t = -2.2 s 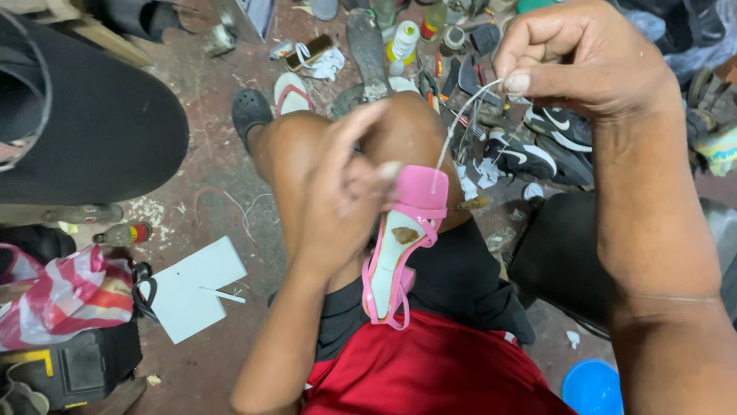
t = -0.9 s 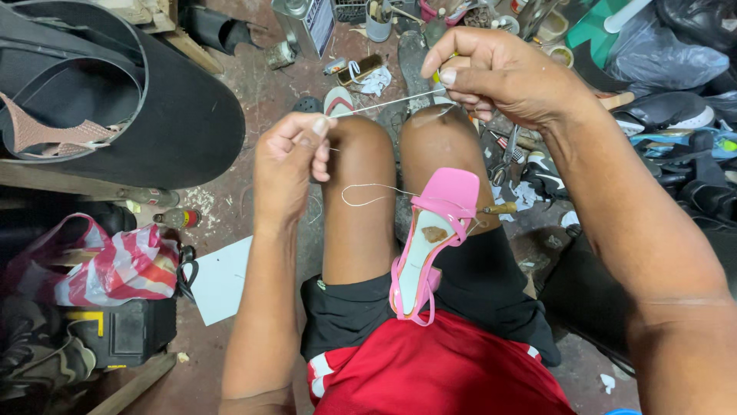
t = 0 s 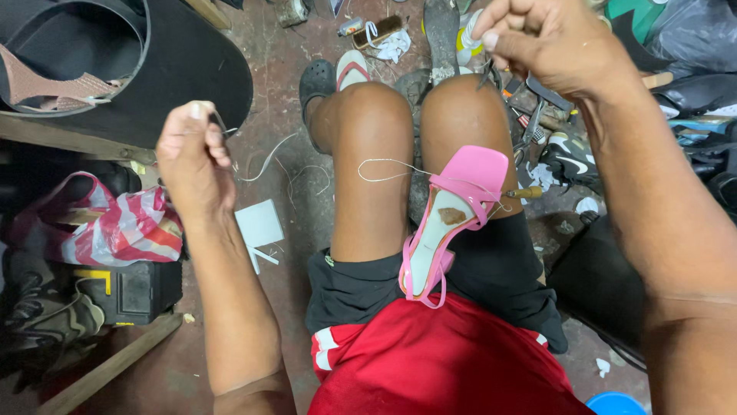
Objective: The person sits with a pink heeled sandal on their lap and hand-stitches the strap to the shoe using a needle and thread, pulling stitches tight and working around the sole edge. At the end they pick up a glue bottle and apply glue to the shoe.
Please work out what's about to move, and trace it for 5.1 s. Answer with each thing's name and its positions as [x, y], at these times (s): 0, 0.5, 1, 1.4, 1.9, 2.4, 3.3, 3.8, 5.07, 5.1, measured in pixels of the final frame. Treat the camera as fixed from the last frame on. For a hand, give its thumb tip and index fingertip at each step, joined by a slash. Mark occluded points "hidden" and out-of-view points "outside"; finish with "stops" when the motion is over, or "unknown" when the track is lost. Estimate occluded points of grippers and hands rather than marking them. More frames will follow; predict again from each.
white thread: [382, 169] [382, 169] [376, 143] [389, 142] [348, 88] [311, 104] [361, 134] [366, 96] [410, 72] [413, 66]
left hand: [196, 94]/[207, 96] [232, 117]/[240, 121] [230, 132]/[238, 135] [275, 147]/[233, 83] [282, 142]/[287, 143] [231, 169]/[242, 172] [289, 193]/[291, 189] [298, 155]/[298, 120] [390, 95]/[383, 75] [389, 89]/[386, 83]
right hand: [470, 35]/[461, 30] [426, 147]/[427, 128] [415, 139]/[411, 138] [392, 118]/[400, 123] [427, 52]/[439, 42] [394, 47]/[401, 40] [430, 80]/[440, 72] [436, 72]/[446, 64] [450, 58]/[464, 54] [454, 56]/[470, 51]

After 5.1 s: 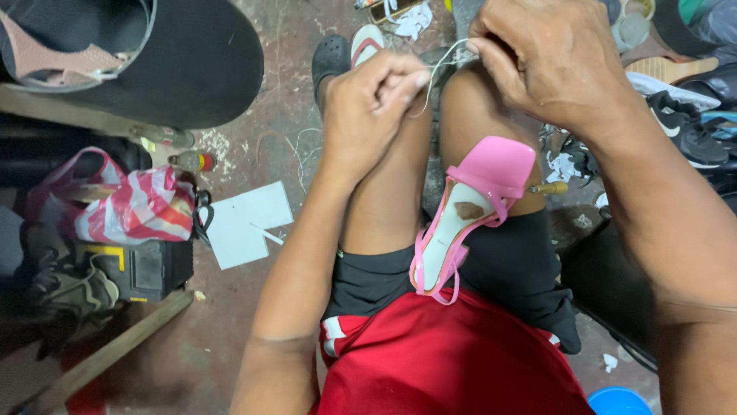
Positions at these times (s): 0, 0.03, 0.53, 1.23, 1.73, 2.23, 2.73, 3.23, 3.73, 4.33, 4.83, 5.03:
white thread: [441, 62] [444, 57] [434, 69] [396, 114] [440, 156] [460, 212] [477, 202] [495, 191] [520, 181] [549, 169] [522, 228] [517, 233]
wooden-handled stitching awl: [548, 188] [548, 188] [548, 188] [548, 188] [525, 203] [510, 215] [531, 198] [500, 192] [501, 190] [618, 150] [588, 208] [578, 229]
left hand: [416, 85]/[410, 63] [415, 78]/[412, 71] [428, 101]/[415, 44] [301, 186]/[310, 190] [455, 205]/[462, 202] [458, 207]/[469, 200] [459, 202]/[470, 194] [464, 198]/[468, 194] [468, 196]/[472, 191] [463, 209]/[468, 204] [459, 215]/[462, 216] [441, 213]/[439, 214]
right hand: [483, 47]/[498, 43] [487, 44]/[506, 40] [461, 73]/[475, 61] [453, 60]/[461, 48] [536, 209]/[530, 185] [534, 218]/[503, 208] [522, 200]/[504, 187] [522, 197]/[525, 194] [501, 200]/[539, 190] [606, 155]/[618, 154] [581, 262]/[572, 263] [572, 248]/[584, 243]

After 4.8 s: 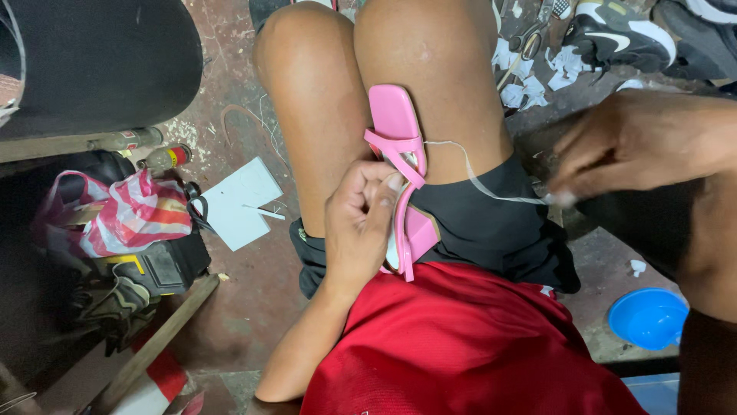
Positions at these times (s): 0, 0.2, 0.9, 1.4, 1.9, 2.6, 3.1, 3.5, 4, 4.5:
pink heeled sandal: [403, 179] [398, 179] [398, 179] [405, 178] [398, 182] [372, 195] stops
white thread: [474, 180] [470, 186] [315, 187] [292, 173] [420, 148] [348, 199] [373, 221] [357, 175] stops
wooden-handled stitching awl: [579, 121] [569, 149] [461, 149] [468, 141] [463, 143] [392, 197] [469, 209] [485, 157] [348, 202] [358, 197]
left hand: [394, 182]/[398, 182] [369, 187]/[367, 188] [229, 219]/[231, 223] [402, 162]/[389, 137] [402, 172]/[379, 162] [334, 210]/[314, 200] [339, 214]/[314, 202] [336, 213]/[312, 200] [338, 215]/[311, 202] [348, 213]/[321, 199]
right hand: [564, 198]/[558, 197] [555, 180]/[574, 168] [437, 156]/[431, 143] [441, 147]/[447, 131] [439, 154]/[441, 145] [372, 206]/[372, 195] [443, 228]/[452, 221] [476, 164]/[468, 150] [395, 204]/[356, 191] [409, 202]/[367, 189]

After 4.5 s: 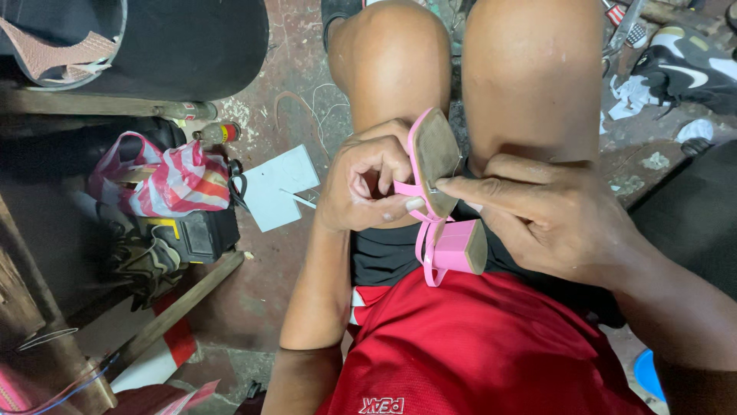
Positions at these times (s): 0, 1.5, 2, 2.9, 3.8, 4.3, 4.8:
pink heeled sandal: [440, 195] [469, 186] [475, 190] [475, 190] [471, 186] [469, 183] [470, 180]
white thread: [456, 165] hidden [426, 182] [464, 180] [496, 162] [497, 149] [504, 144]
wooden-handled stitching awl: [438, 188] hidden [558, 161] [587, 172] [503, 160] [502, 147] [523, 143]
left hand: [422, 202]/[397, 185] [485, 165]/[477, 136] [410, 193]/[404, 187] [443, 173]/[459, 188] [463, 174]/[475, 165] [463, 167]/[470, 162] [456, 158]/[468, 157]
right hand: [486, 200]/[448, 181] [514, 156]/[511, 146] [529, 170]/[511, 150] [549, 177]/[525, 155] [527, 171]/[515, 157] [508, 158]/[532, 149] [504, 160]/[570, 133]

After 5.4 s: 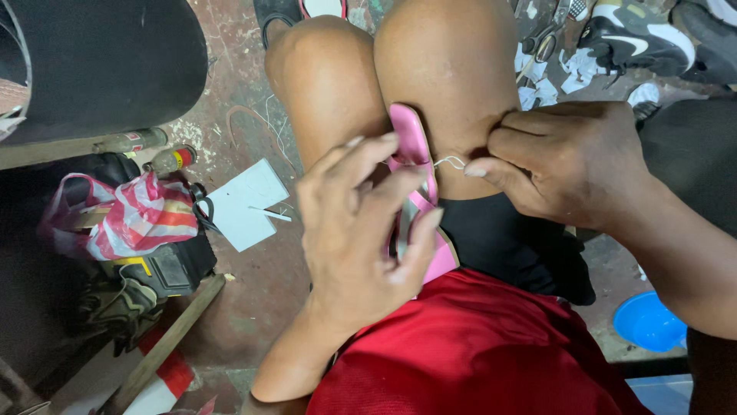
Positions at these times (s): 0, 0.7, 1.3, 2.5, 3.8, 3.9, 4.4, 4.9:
pink heeled sandal: [419, 194] [420, 206] [414, 208] [412, 214] [414, 213] [410, 215] [401, 210] [417, 212]
white thread: [447, 161] [442, 164] [434, 158] hidden [435, 184] [431, 192] [411, 201] [433, 213]
wooden-handled stitching awl: [474, 159] [514, 143] [485, 159] [463, 189] [521, 181] [518, 189] [502, 208] [504, 238]
left hand: [424, 210]/[414, 177] [435, 183]/[431, 159] [427, 172]/[416, 151] [421, 211]/[415, 191] [403, 197]/[419, 153] [399, 199]/[407, 158] [391, 214]/[389, 179] [423, 208]/[449, 166]
right hand: [471, 169]/[502, 154] [469, 176]/[463, 152] [450, 161]/[454, 153] [431, 188]/[437, 175] [489, 191]/[482, 198] [479, 202]/[474, 206] [456, 214]/[449, 201] [467, 235]/[454, 225]

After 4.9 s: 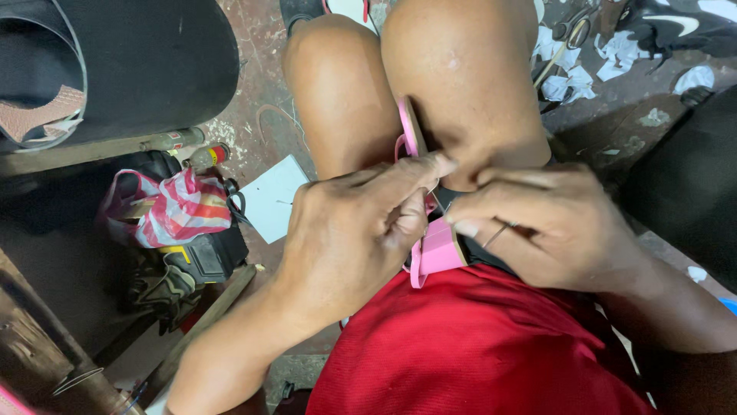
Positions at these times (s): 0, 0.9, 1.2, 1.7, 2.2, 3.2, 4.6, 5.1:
pink heeled sandal: [424, 202] [422, 205] [416, 205] [410, 194] [410, 194] [410, 193] [390, 190] [394, 186]
white thread: [438, 202] [431, 175] [429, 186] [463, 105] [444, 114] [439, 103] [440, 89] [436, 87]
wooden-handled stitching awl: [507, 226] [491, 183] [471, 169] [465, 175] [460, 182] [444, 177] [412, 175] [415, 166]
left hand: [420, 195]/[443, 152] [420, 171]/[419, 152] [406, 170]/[413, 146] [335, 189]/[339, 156] [390, 191]/[360, 171] [377, 147]/[385, 176] [342, 152]/[335, 144] [322, 128]/[290, 152]
right hand: [469, 223]/[456, 212] [430, 183]/[440, 159] [444, 146]/[447, 142] [538, 126]/[553, 90] [451, 167]/[443, 146] [396, 199]/[404, 134] [372, 196]/[383, 136] [370, 183]/[380, 134]

